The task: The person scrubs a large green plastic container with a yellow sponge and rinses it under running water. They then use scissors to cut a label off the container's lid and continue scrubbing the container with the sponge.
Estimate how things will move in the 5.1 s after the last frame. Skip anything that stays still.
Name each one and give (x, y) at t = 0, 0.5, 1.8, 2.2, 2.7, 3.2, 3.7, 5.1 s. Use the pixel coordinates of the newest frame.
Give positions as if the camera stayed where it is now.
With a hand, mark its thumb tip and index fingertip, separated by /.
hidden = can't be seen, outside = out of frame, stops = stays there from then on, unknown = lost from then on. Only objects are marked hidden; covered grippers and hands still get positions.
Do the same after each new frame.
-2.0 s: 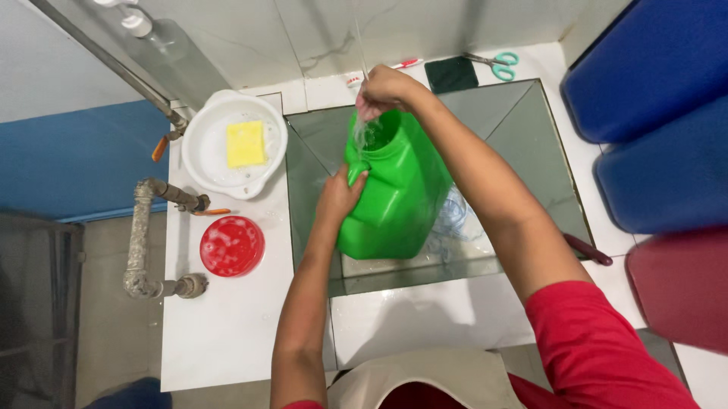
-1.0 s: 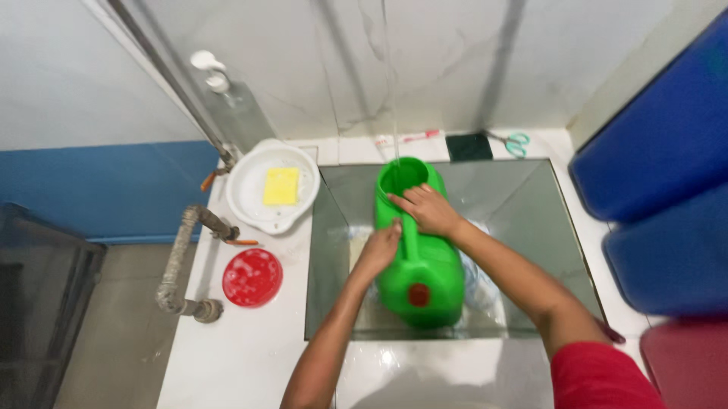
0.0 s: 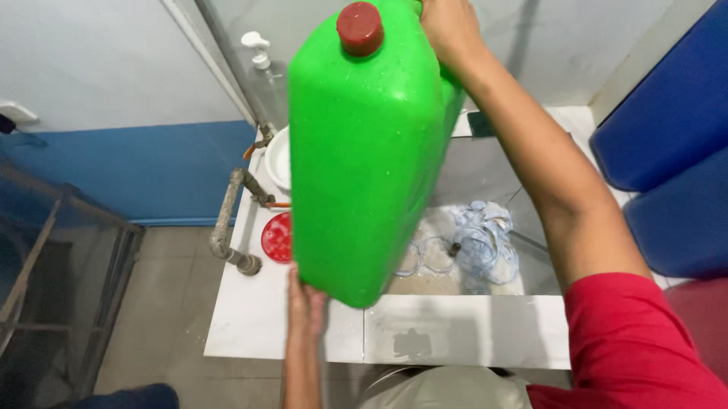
green plastic jerrycan: (370, 153) (381, 163) (376, 154) (362, 156) (493, 167) (520, 146) (503, 154) (498, 147)
thin orange valve lever: (279, 204) (279, 204) (279, 204) (279, 204) (279, 204) (271, 200) (253, 186) (258, 194)
left hand: (291, 272)/(307, 261) (303, 271)/(322, 262) (292, 264)/(316, 256) (284, 269)/(307, 260) (386, 177)/(376, 148) (274, 188)/(266, 187) (241, 180)/(245, 182) (288, 195)/(255, 178)
right hand: (393, 41)/(411, 29) (398, 44)/(412, 34) (396, 49)/(413, 37) (392, 51)/(408, 40) (478, 125)/(487, 114) (475, 183)/(478, 179) (466, 190)/(469, 186) (463, 188)/(468, 183)

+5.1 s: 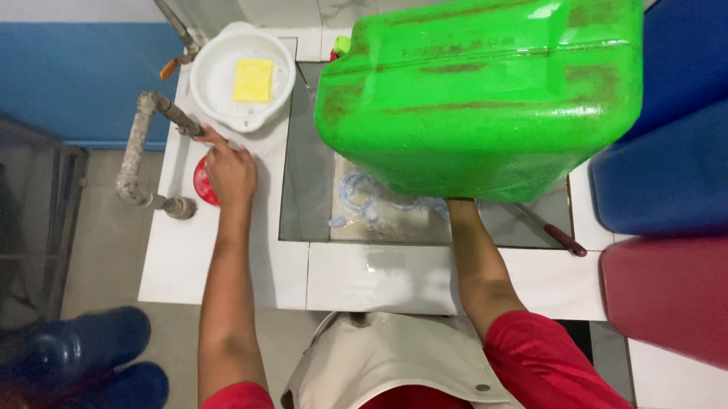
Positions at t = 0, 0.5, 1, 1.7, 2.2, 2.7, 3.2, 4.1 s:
green plastic jerrycan: (478, 100) (471, 91) (431, 157) (414, 132) (393, 157) (305, 153) (308, 173) (305, 161)
dark green scouring pad: hidden hidden (473, 52) (473, 52) (469, 57) (440, 99) (393, 72) (423, 88)
left hand: (238, 145)/(198, 123) (286, 138)/(293, 121) (375, 122)/(371, 91) (407, 99)/(396, 82) (364, 157)/(369, 124) (230, 193)/(218, 166) (229, 233)/(224, 211) (250, 214)/(242, 190)
right hand: (436, 145)/(442, 138) (483, 134)/(491, 124) (460, 121)/(463, 102) (384, 53)/(378, 61) (479, 67)/(475, 52) (444, 76)/(427, 87) (407, 62)/(381, 78) (431, 71)/(402, 85)

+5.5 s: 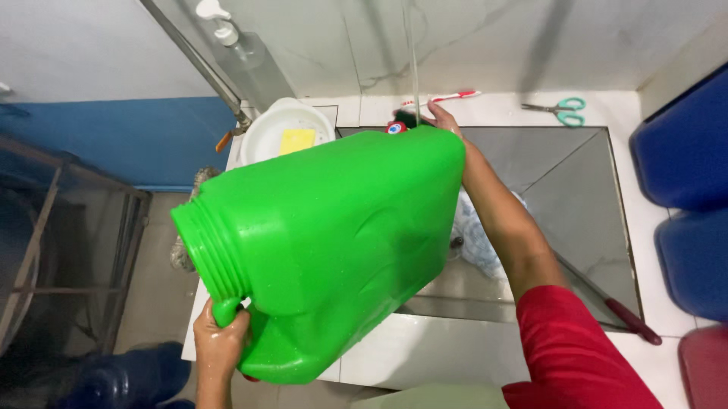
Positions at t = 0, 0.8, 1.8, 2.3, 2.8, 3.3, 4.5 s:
green plastic jerrycan: (330, 244) (326, 245) (409, 235) (438, 216) (441, 228) (477, 249) (521, 212)
dark green scouring pad: (409, 118) hidden (497, 112) (478, 134) stops
thin orange valve lever: (247, 217) (247, 217) (247, 217) (247, 217) (247, 217) (247, 222) (231, 210)
left hand: (244, 315)/(243, 300) (255, 304)/(252, 286) (356, 261)/(357, 222) (419, 182)/(414, 160) (431, 217)/(432, 202) (240, 218)/(236, 214) (214, 206)/(217, 201)
right hand: (421, 118)/(391, 138) (443, 184)/(413, 199) (454, 120)/(447, 107) (401, 132)/(397, 140) (444, 212)/(459, 175) (585, 203)/(620, 189) (468, 228)/(464, 223)

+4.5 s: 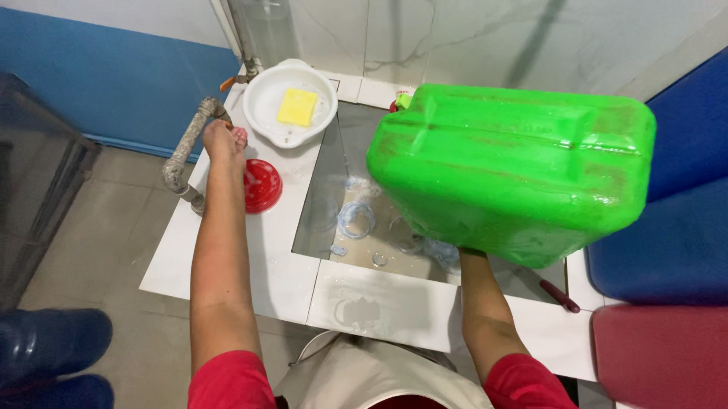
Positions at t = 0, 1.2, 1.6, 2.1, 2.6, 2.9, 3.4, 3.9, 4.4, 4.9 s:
green plastic jerrycan: (510, 170) (523, 166) (526, 191) (482, 228) (476, 245) stops
round red lid: (260, 186) (260, 186) (260, 186) (270, 178) (396, 129) (415, 137) (403, 134) (419, 116) (407, 127) (408, 99)
thin orange valve lever: (235, 133) (258, 143) stops
left hand: (222, 121)/(225, 118) (383, 160)/(395, 156) (317, 171)/(302, 154) (295, 189)/(266, 151) (369, 108)/(390, 120) (399, 117)/(403, 116) (413, 103)/(416, 109) (404, 144)/(413, 138) (403, 111)/(407, 111) (414, 128)/(418, 121)
right hand: (464, 179)/(458, 178) (502, 202)/(504, 199) (582, 194)/(596, 192) (514, 223)/(524, 206) (447, 104)/(441, 98) (421, 85)/(415, 94) (421, 77)/(414, 83) (419, 77)/(421, 86) (424, 75)/(418, 84) (425, 68)/(419, 81)

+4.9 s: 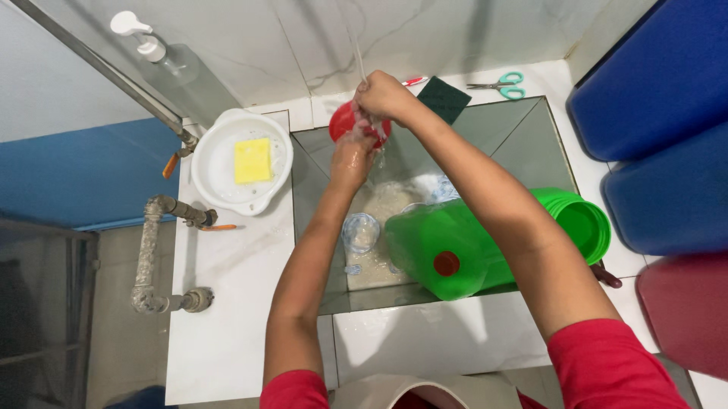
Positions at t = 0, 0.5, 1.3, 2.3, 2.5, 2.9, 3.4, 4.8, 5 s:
green plastic jerrycan: (487, 243) (487, 243) (487, 243) (487, 243) (487, 243) (487, 243) (495, 254) (350, 284) (253, 375)
round red lid: (357, 125) (350, 137) (375, 126) (411, 127) (451, 131) (614, 221) (630, 282) (258, 277) outside
orange tap handle: (169, 166) (169, 166) (169, 166) (169, 166) (169, 166) (193, 163) (211, 177) stops
left hand: (375, 152)/(377, 143) (364, 167)/(362, 159) (360, 163)/(364, 141) (368, 124)/(373, 116) (287, 129)/(282, 124) (214, 151)/(179, 159) (529, 274)/(525, 256) (300, 320)/(287, 304) outside
right hand: (360, 93)/(358, 109) (361, 101)/(360, 110) (391, 154)/(369, 143) (440, 107)/(439, 89) (488, 110)/(482, 104) (649, 199)/(637, 192) (571, 263)/(587, 228) (427, 362)/(415, 307) outside/(340, 368)

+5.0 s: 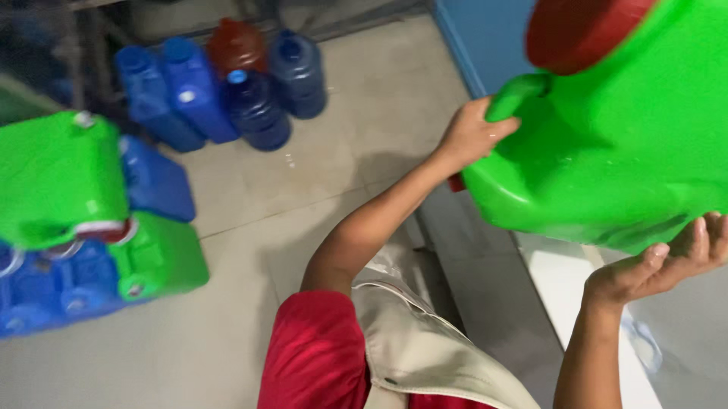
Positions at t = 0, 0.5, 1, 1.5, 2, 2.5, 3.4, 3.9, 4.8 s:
green plastic jerrycan: (614, 142) (290, 155) (250, 241) (238, 216) (242, 207) (242, 207) hidden hidden hidden
round red lid: (586, 28) (226, 110) (217, 184) (202, 173) (208, 179) (208, 179) hidden hidden hidden
green jerrycan with sealed red lid: (59, 180) (59, 180) (59, 180) (59, 180) (55, 249) (47, 269) outside outside outside
left hand: (511, 125)/(511, 118) (274, 198)/(266, 192) (274, 261)/(261, 264) (278, 244)/(264, 243) (199, 321)/(193, 312) (178, 244)/(172, 242) (724, 271)/outside outside (655, 273)/(663, 269)
right hand: (656, 245)/(688, 217) (425, 184)/(419, 170) (383, 237)/(375, 228) (391, 234)/(385, 225) (407, 244)/(403, 233) (405, 242)/(402, 231) outside outside outside

